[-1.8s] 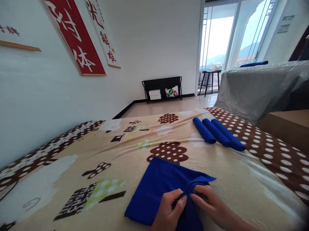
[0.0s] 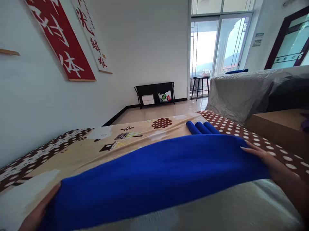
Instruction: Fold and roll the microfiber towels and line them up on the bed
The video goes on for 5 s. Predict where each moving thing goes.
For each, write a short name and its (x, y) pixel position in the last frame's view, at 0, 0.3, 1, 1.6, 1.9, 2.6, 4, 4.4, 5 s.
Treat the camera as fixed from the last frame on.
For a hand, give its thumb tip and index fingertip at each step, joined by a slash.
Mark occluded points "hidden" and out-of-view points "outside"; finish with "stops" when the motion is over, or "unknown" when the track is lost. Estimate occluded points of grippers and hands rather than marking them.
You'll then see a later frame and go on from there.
blue microfiber towel: hidden (170, 198) (181, 207) (176, 199) (174, 200) (177, 218) stops

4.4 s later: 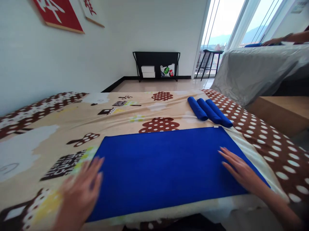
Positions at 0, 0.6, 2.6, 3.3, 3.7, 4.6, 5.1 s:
blue microfiber towel: (169, 167) (169, 167) (162, 134) (158, 110) (161, 149) (162, 153) (162, 153)
left hand: (116, 168)/(119, 152) (115, 142)/(115, 135) (89, 83)/(81, 74) (100, 122)/(100, 116) (129, 181)/(129, 175) (123, 188)/(125, 179) (125, 181)/(127, 164)
right hand: (222, 167)/(217, 153) (218, 135)/(214, 128) (288, 75)/(262, 81) (213, 106)/(212, 100) (201, 165)/(200, 161) (205, 171)/(202, 167) (193, 171)/(188, 157)

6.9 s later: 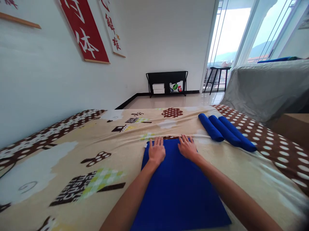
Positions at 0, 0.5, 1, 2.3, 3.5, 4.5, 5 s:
blue microfiber towel: (175, 180) (175, 180) (175, 180) (175, 185) stops
left hand: (165, 147)/(164, 139) (160, 148)/(158, 141) (137, 225)/(145, 203) outside outside (139, 230)/(143, 224) outside
right hand: (177, 145)/(178, 138) (185, 147)/(186, 138) (212, 217)/(204, 192) outside/(228, 230) outside/(218, 222) (226, 224)/(213, 213) (238, 230)/(223, 218)

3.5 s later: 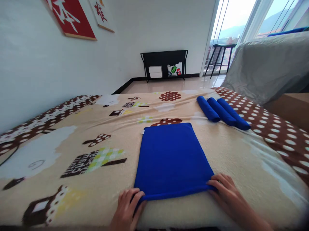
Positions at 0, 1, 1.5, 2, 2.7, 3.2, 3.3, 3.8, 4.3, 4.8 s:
left hand: (141, 203)/(144, 196) (140, 193)/(144, 189) (132, 200)/(141, 194) (131, 191)/(135, 187) (159, 192)/(162, 177) (151, 187)/(154, 171) (165, 186)/(172, 170) (143, 184)/(149, 168) (159, 185)/(161, 168) (136, 189)/(148, 178)
right hand: (213, 192)/(207, 184) (214, 185)/(203, 178) (223, 189)/(211, 181) (217, 178)/(212, 176) (197, 184)/(190, 173) (197, 180)/(194, 164) (182, 184)/(176, 169) (203, 175)/(200, 159) (197, 181)/(191, 163) (214, 178)/(203, 170)

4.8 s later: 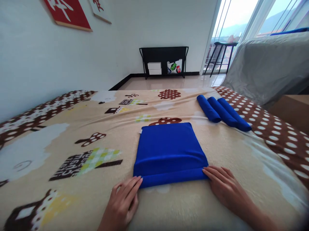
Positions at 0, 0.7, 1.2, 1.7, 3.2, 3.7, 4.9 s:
blue microfiber towel: (169, 156) (169, 160) (169, 159) (168, 159) (168, 165) (168, 162) (168, 162)
left hand: (132, 193)/(144, 181) (144, 186)/(152, 175) (150, 189)/(159, 174) (136, 183)/(141, 167) (134, 187)/(144, 176) (141, 184)/(144, 171) (140, 178)/(142, 165)
right hand: (214, 181)/(203, 172) (204, 177)/(194, 168) (191, 181)/(186, 167) (198, 173)/(193, 160) (204, 176)/(193, 169) (201, 176)/(199, 160) (200, 168)/(197, 155)

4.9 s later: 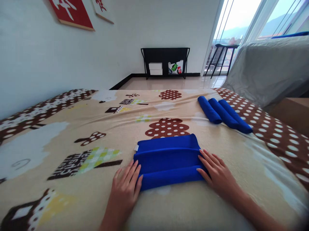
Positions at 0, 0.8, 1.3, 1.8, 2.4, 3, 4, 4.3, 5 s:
blue microfiber towel: (168, 163) (169, 174) (169, 169) (168, 171) (168, 170) (168, 171) (167, 169) (168, 169) (166, 176)
left hand: (140, 179)/(142, 166) (132, 201)/(143, 191) (158, 187)/(161, 172) (132, 161)/(133, 157) (137, 154)/(136, 156) (139, 157)/(138, 156) (149, 165)/(154, 152) (126, 184)/(135, 168) (137, 191)/(145, 180)
right hand: (200, 170)/(197, 157) (214, 187)/(200, 179) (189, 183)/(181, 168) (196, 147)/(198, 150) (194, 142)/(194, 143) (193, 145)/(193, 144) (190, 156)/(182, 148) (206, 165)/(197, 156) (199, 180)/(190, 176)

